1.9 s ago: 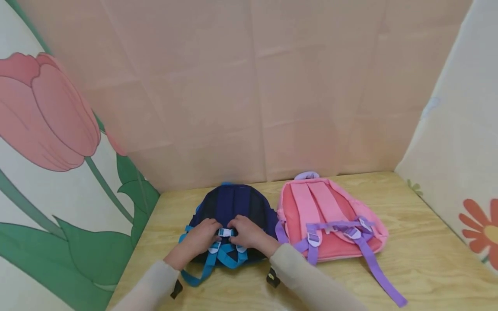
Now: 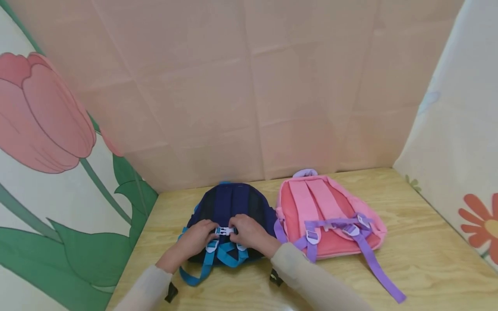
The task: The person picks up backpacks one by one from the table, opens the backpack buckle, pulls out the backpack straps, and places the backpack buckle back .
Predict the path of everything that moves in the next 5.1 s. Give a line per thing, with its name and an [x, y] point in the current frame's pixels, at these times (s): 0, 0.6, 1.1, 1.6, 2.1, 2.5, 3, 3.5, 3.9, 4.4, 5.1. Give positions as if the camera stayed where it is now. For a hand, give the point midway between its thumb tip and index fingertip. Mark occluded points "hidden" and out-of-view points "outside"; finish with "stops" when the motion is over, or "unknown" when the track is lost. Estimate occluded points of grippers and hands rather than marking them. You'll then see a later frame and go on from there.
right hand: [240, 233] [238, 232] [231, 231] [230, 229] stops

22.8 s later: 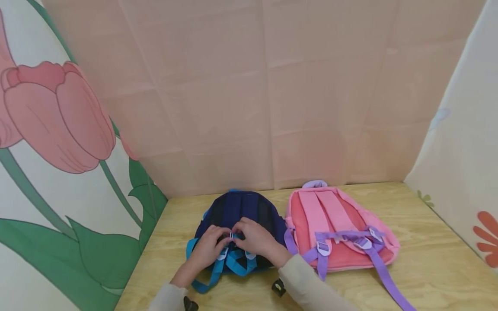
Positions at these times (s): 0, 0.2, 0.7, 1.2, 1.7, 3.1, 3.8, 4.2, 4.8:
navy backpack's teal chest strap with white buckle: [233, 236] [234, 236] [234, 236] [235, 235] [236, 234] [241, 234] [242, 234] [244, 234] [246, 234]
right hand: [242, 238] [243, 239] [243, 240] [246, 239] [248, 238] [252, 237] [255, 237] stops

